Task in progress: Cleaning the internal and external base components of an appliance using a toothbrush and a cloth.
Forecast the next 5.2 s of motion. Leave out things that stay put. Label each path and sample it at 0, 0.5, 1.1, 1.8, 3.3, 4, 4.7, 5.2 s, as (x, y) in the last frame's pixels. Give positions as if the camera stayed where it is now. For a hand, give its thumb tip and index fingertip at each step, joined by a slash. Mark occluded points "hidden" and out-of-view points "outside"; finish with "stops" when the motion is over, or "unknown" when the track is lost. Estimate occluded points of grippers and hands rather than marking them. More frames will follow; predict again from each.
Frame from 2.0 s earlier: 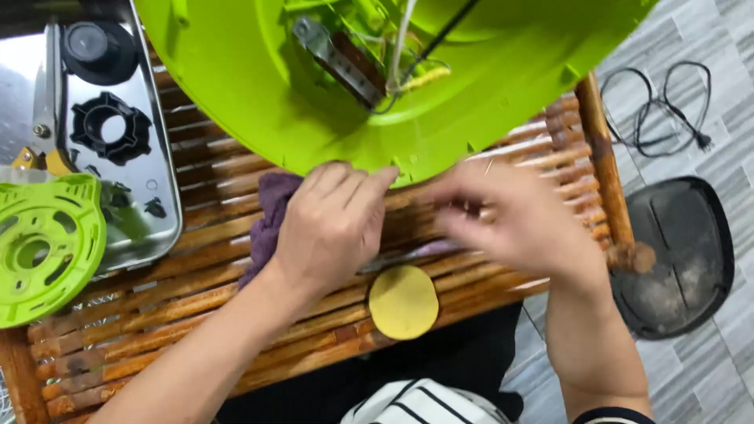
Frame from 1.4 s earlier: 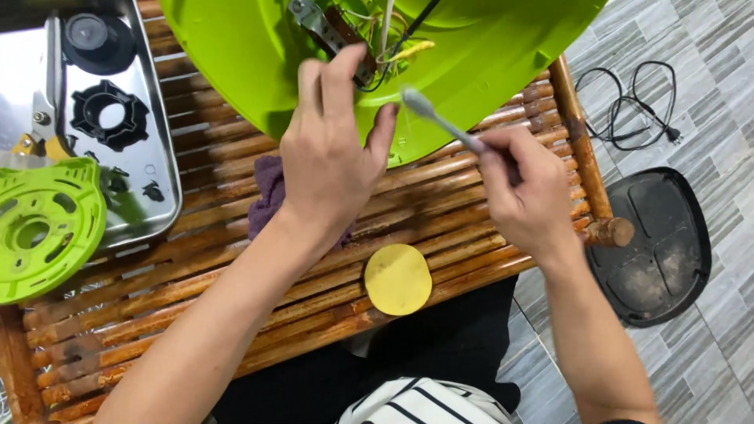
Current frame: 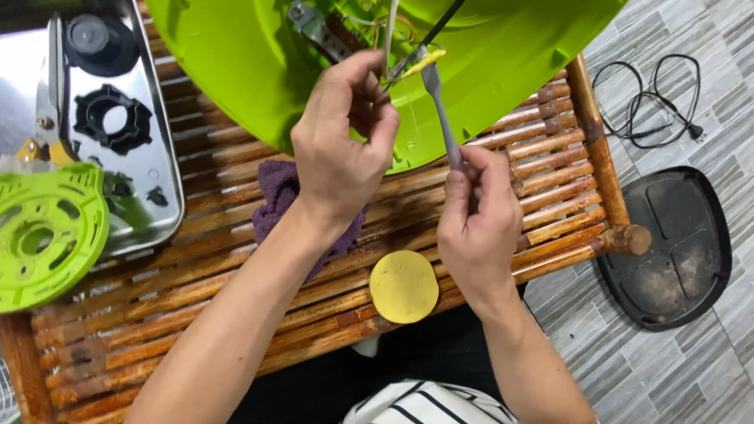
grey and pink toothbrush: (447, 130) (465, 113) (568, 59) (449, 110) outside (439, 58) (436, 58) (431, 53)
black power cord: (438, 26) (447, 20) (462, 16) outside outside outside outside outside
left hand: (383, 101)/(379, 54) (390, 102)/(398, 88) (396, 103)/(406, 93) (380, 102)/(392, 91) (375, 110)/(380, 92) (365, 120)/(360, 114) (324, 106)/(342, 109) (344, 118)/(342, 110)
right hand: (458, 175)/(460, 153) (500, 132)/(498, 126) (585, 87)/(573, 74) (484, 141)/(457, 112) (591, 35)/outside (381, 118)/(395, 58) (379, 121)/(390, 71) (376, 112)/(389, 63)

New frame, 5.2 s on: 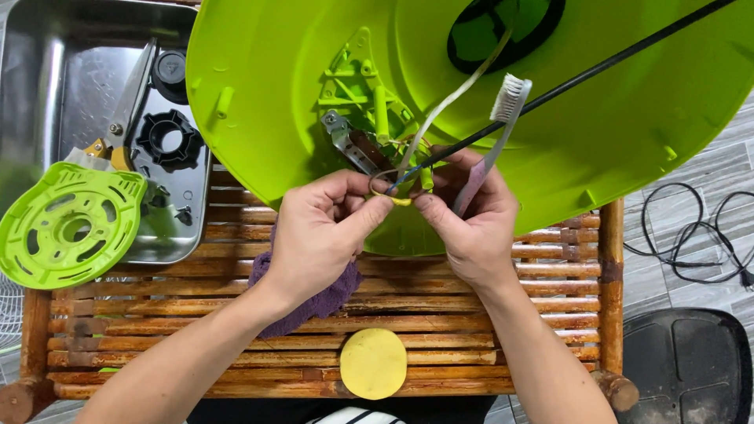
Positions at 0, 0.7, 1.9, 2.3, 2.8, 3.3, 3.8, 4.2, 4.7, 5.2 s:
grey and pink toothbrush: (490, 158) (538, 167) outside outside outside outside outside outside outside outside
black power cord: (577, 80) (538, 139) (714, 208) (626, 213) (639, 195) (634, 76) (619, 97) (604, 91) (634, 71) (684, 223)
left hand: (386, 201)/(387, 191) (400, 210)/(407, 208) (390, 208)/(395, 189) (396, 212)/(401, 203) (398, 210)/(400, 199) (398, 212)/(397, 202) (402, 213)/(403, 207) (402, 210)/(402, 196) (672, 152)/(741, 58) (709, 231)/(736, 218)
right hand: (420, 197)/(447, 153) (460, 187)/(455, 176) (750, 207)/(738, 187) outside outside outside outside outside outside outside/(733, 223)

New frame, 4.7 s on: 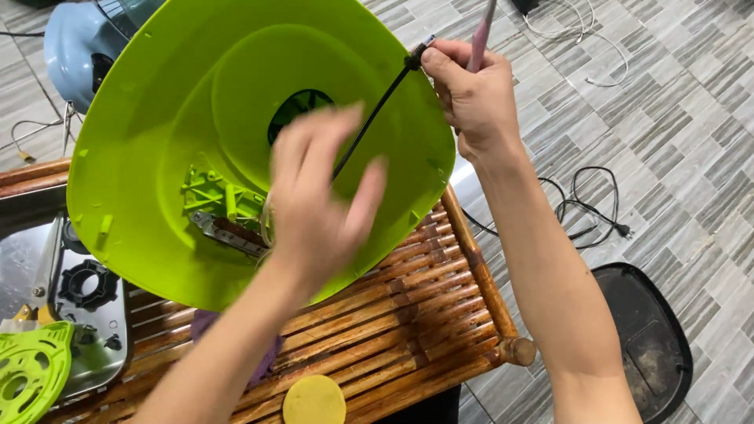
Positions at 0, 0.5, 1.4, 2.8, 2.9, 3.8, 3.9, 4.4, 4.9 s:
grey and pink toothbrush: (482, 38) (509, 161) (476, 265) (419, 214) (404, 218) (395, 227) (394, 226) (386, 222) (381, 217)
black power cord: (371, 120) (420, 201) (420, 238) (332, 243) (324, 239) (309, 261) (310, 264) (309, 274) (310, 271)
left hand: (376, 165)/(356, 111) (433, 200)/(447, 186) (405, 244)/(413, 229) (317, 233)/(331, 276) (312, 230)/(319, 268) (288, 253)/(317, 263) (289, 255)/(317, 267) (286, 263)/(314, 275) (290, 260)/(315, 267)
right hand: (430, 57)/(429, 54) (507, 174)/(477, 186) (496, 279)/(503, 298) (368, 242)/(362, 256) (356, 247)/(350, 251) (339, 266)/(346, 270) (339, 270)/(345, 272) (342, 285)/(341, 281) (348, 284)/(341, 277)

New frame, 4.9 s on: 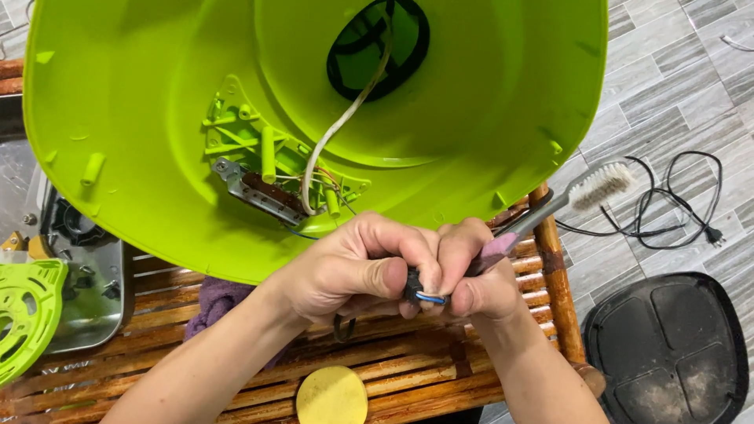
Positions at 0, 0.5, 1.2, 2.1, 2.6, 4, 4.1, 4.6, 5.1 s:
grey and pink toothbrush: (523, 226) (516, 217) (522, 237) (479, 198) (497, 154) (453, 217) (493, 166) (486, 164) (452, 200)
black power cord: (415, 286) (422, 274) (382, 178) (424, 191) (402, 181) (416, 183) (405, 173) (390, 163) (415, 174)
left hand: (403, 280)/(427, 288) (410, 261)/(431, 270) (356, 163)/(371, 219) (405, 204)/(410, 217) (408, 211)/(436, 138) (408, 225)/(452, 153) (407, 211)/(440, 139) (389, 197)/(416, 126) (389, 223)/(444, 128)
right hand: (460, 311)/(446, 295) (465, 288)/(450, 278) (484, 223)/(482, 201) (493, 213)/(446, 225) (507, 175)/(467, 197) (455, 215)/(448, 217) (505, 175)/(486, 198) (488, 169)/(480, 178) (454, 197)/(448, 202)

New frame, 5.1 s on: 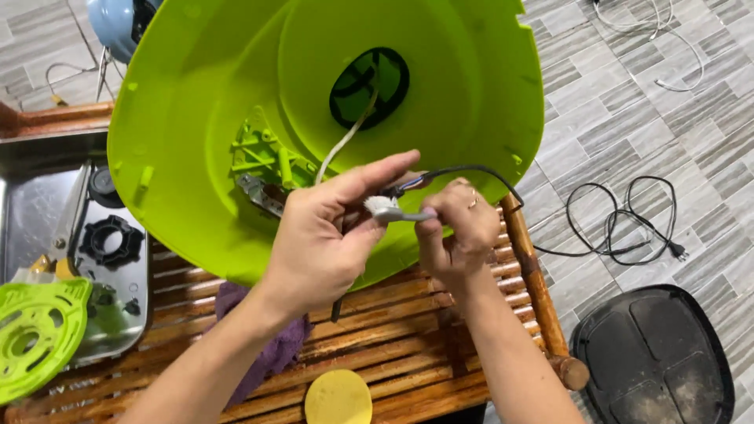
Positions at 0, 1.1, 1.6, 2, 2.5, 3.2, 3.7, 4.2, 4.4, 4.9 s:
grey and pink toothbrush: (424, 216) (516, 178) (430, 224) (431, 192) (527, 222) (623, 21) (614, 40) (592, 39) (598, 37) (605, 43)
black power cord: (391, 192) (427, 227) (381, 187) (362, 165) (439, 235) (539, 58) (540, 71) (535, 71) stops
green plastic fan base: (328, 124) (328, 124) (328, 124) (328, 124) (328, 124) (328, 124) (347, 135) stops
left hand: (374, 231)/(408, 157) (413, 253)/(439, 249) (376, 206)/(392, 173) (343, 176)/(356, 141) (424, 250)/(443, 252) (514, 92)/(510, 92) (535, 88)/(515, 101) (536, 82)/(519, 103) (528, 82)/(515, 92) (519, 86)/(513, 95)
right hand: (424, 211)/(422, 219) (469, 187)/(457, 197) (433, 226)/(425, 236) (428, 189)/(438, 210) (469, 226)/(454, 212) (572, 29)/(558, 47) (554, 57)/(544, 63) (541, 59)/(539, 74) (545, 58)/(540, 70) (548, 58)/(540, 59)

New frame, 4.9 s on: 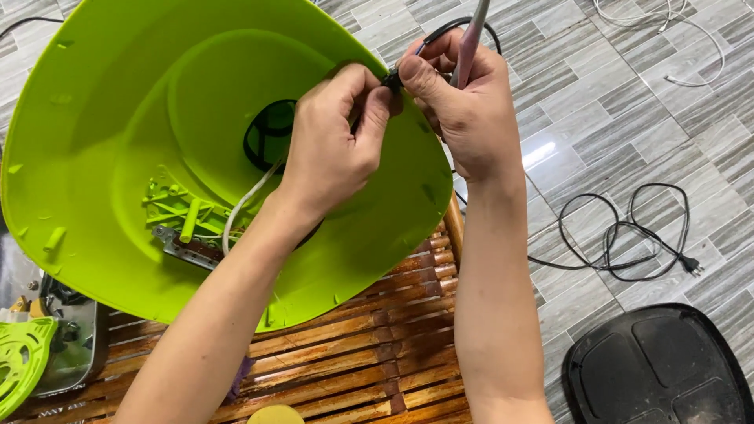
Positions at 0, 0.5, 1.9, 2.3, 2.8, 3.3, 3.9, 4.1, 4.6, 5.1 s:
grey and pink toothbrush: (471, 40) (469, 40) (461, 41) (460, 43) (458, 47) (454, 50) (497, 55) (529, 56) (523, 41) hidden
black power cord: (394, 80) (397, 85) (395, 82) (395, 82) (395, 85) (397, 85) (378, 127) (376, 139) (353, 160) (326, 147)
left hand: (384, 98)/(379, 109) (395, 105)/(381, 111) (386, 99)/(375, 95) (388, 98)/(385, 95) (385, 104)/(373, 73) (393, 99)/(381, 90) (343, 215)/(342, 197) (294, 260)/(307, 241) (204, 290)/(185, 266) (172, 325)/(162, 320)
right hand: (405, 66)/(406, 65) (411, 68)/(415, 71) (407, 67)/(407, 69) (407, 66)/(412, 75) (407, 73)/(406, 77) (409, 69)/(391, 74) (483, 29)/(435, 54) (494, 39)/(483, 33) (491, 30)/(472, 28) (459, 96)/(419, 109)

